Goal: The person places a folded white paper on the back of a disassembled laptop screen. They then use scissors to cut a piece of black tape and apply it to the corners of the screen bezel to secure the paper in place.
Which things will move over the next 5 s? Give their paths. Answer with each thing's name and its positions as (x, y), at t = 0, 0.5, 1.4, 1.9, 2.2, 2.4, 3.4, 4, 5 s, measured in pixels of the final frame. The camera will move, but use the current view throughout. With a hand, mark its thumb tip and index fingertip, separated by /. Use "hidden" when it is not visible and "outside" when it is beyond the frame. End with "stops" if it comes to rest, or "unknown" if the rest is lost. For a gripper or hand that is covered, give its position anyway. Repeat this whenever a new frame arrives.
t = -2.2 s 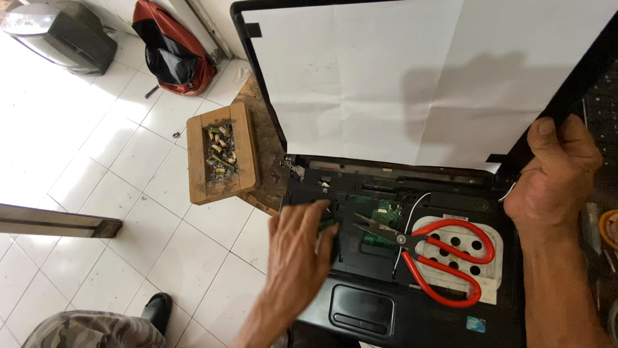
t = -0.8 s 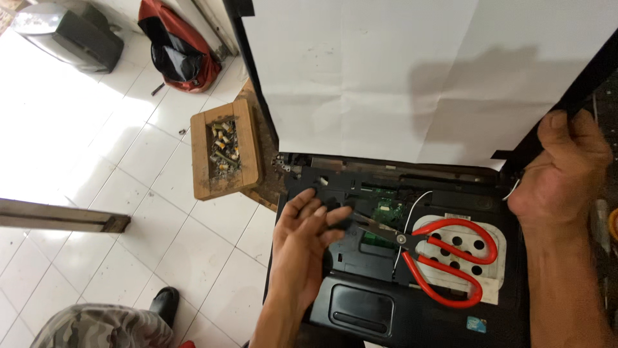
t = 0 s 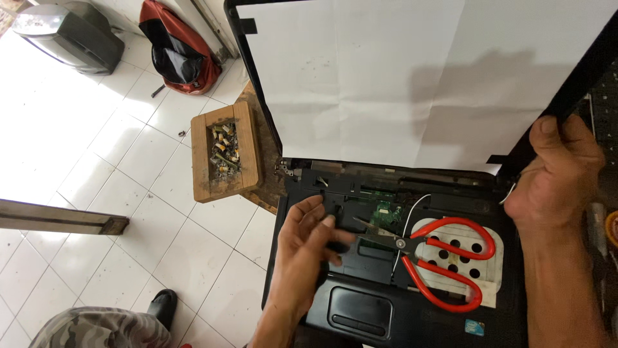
grey ribbon cable: hidden (295, 168) (296, 159) (300, 160) (300, 156) (283, 172) (317, 191) (312, 190) (322, 195)
left hand: (331, 223)/(324, 205) (289, 200)/(280, 181) (303, 164)/(278, 136) (283, 159)/(284, 156) (273, 157)/(269, 147) (272, 169)/(267, 155) (312, 198)/(314, 178) (312, 214)/(319, 197) (302, 313)/(273, 267)
right hand: (539, 122)/(538, 126) (536, 120)/(535, 107) (546, 119)/(548, 97) (545, 118)/(544, 96) (547, 118)/(547, 98) (538, 119)/(541, 96) (536, 120)/(535, 108) (545, 125)/(552, 99) (561, 121)/(575, 94)

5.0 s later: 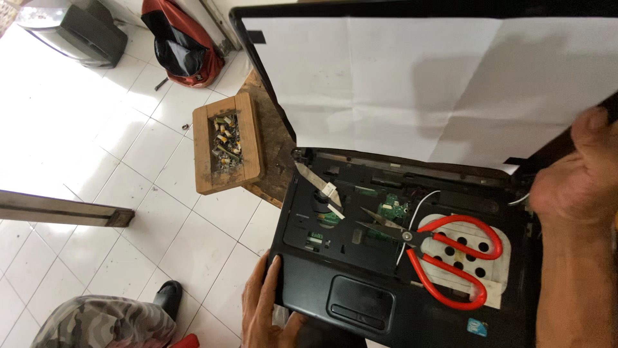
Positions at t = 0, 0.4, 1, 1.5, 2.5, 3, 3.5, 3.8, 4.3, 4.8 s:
black laptop with paper-covered screen: (408, 176) (410, 174) (406, 176) (411, 176) (426, 179) (426, 193) (425, 188) (426, 181) (411, 187) (399, 180)
left hand: (306, 307)/(278, 260) (301, 317)/(277, 275) (267, 306)/(267, 288) unknown
right hand: (578, 113)/(593, 84) (595, 112)/(579, 116) (592, 113)/(602, 142) (604, 128)/outside outside (591, 196)/(585, 196) outside outside outside (551, 265)/(573, 244)

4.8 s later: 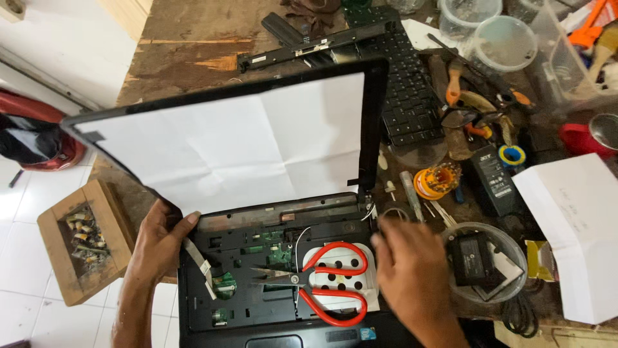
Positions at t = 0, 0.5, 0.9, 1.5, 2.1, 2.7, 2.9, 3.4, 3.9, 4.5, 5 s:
black laptop with paper-covered screen: (270, 208) (268, 209) (263, 207) (263, 208) (262, 202) (265, 201) (264, 201) (264, 205) (256, 203) stops
left hand: (196, 219)/(190, 209) (194, 221)/(184, 209) (194, 223)/(180, 199) (193, 221)/(177, 199) (191, 224)/(174, 199) (192, 220)/(184, 194) (192, 221)/(182, 193) (189, 228)/(174, 208) (187, 226)/(175, 203) (190, 225)/(179, 204) (194, 226)/(185, 209)
right hand: (373, 240)/(381, 219) (366, 202)/(369, 190) (360, 198)/(368, 195) (360, 197)/(363, 193) (358, 199)/(360, 191) (364, 206)/(372, 191) (366, 207)/(372, 195) (359, 208)/(362, 189) (436, 140)/(440, 118) (504, 66)/(520, 68) outside

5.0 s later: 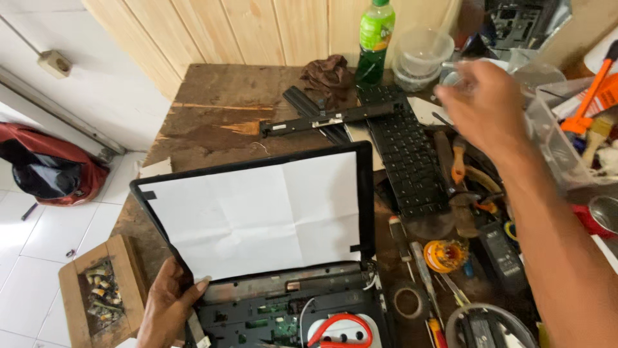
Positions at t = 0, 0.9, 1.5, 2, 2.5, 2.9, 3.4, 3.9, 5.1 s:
black laptop with paper-covered screen: (270, 259) (274, 273) (283, 274) (277, 282) (273, 301) (272, 307) (280, 293) (270, 298) (273, 286)
left hand: (206, 284)/(198, 266) (206, 286)/(191, 262) (383, 315)/(367, 279) (383, 313)/(364, 281) (377, 314)/(379, 288) (377, 316)/(364, 296) (207, 303)/(193, 284) (372, 310)/(359, 283) (371, 307)/(360, 283)
right hand: (442, 95)/(455, 73) (303, 184)/(292, 163) (302, 180)/(303, 168) (302, 202)/(309, 196) (330, 225)/(319, 244) (306, 248)/(298, 236) (331, 219)/(322, 203) (321, 216)/(315, 218) (315, 200)/(312, 196)

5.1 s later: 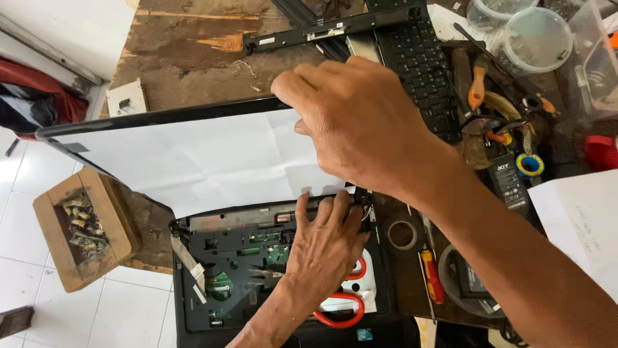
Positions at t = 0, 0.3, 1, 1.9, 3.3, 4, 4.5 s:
black laptop with paper-covered screen: (261, 217) (260, 217) (261, 210) (271, 233) (269, 238) (265, 232) (272, 201)
left hand: (365, 241)/(356, 217) (366, 242)/(354, 217) (369, 257)/(356, 253) (271, 341)/(270, 325) outside/(293, 333) outside/(281, 346) (261, 337)/(244, 339)
right hand: (308, 121)/(303, 113) (308, 124)/(301, 116) (313, 121)/(307, 113) (311, 126)/(302, 93) (317, 123)/(301, 82) (311, 128)/(295, 89) (322, 110)/(313, 72)

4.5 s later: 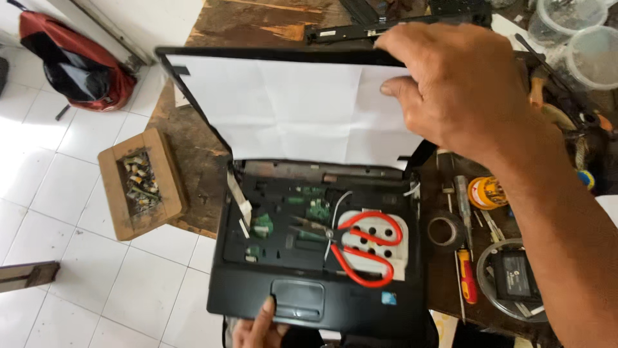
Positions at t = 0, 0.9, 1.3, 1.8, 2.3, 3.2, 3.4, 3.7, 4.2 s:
black laptop with paper-covered screen: (319, 182) (321, 173) (318, 168) (322, 166) (319, 163) (317, 184) (317, 183) (313, 178) (319, 183)
left hand: (282, 315)/(268, 313) (261, 308)/(263, 298) (226, 183)/(225, 170) (233, 163)/(230, 155) (242, 154)/(235, 157) (235, 166)/(238, 161) (227, 171)/(228, 152) (241, 177)/(242, 174) (248, 174)/(247, 171)
right hand: (389, 96)/(390, 58) (385, 85)/(397, 57) (385, 74)/(392, 33) (386, 80)/(394, 38) (384, 75)/(396, 47) (386, 120)/(398, 100) (384, 115)/(397, 90) (381, 110)/(394, 87) (397, 120)/(387, 75)

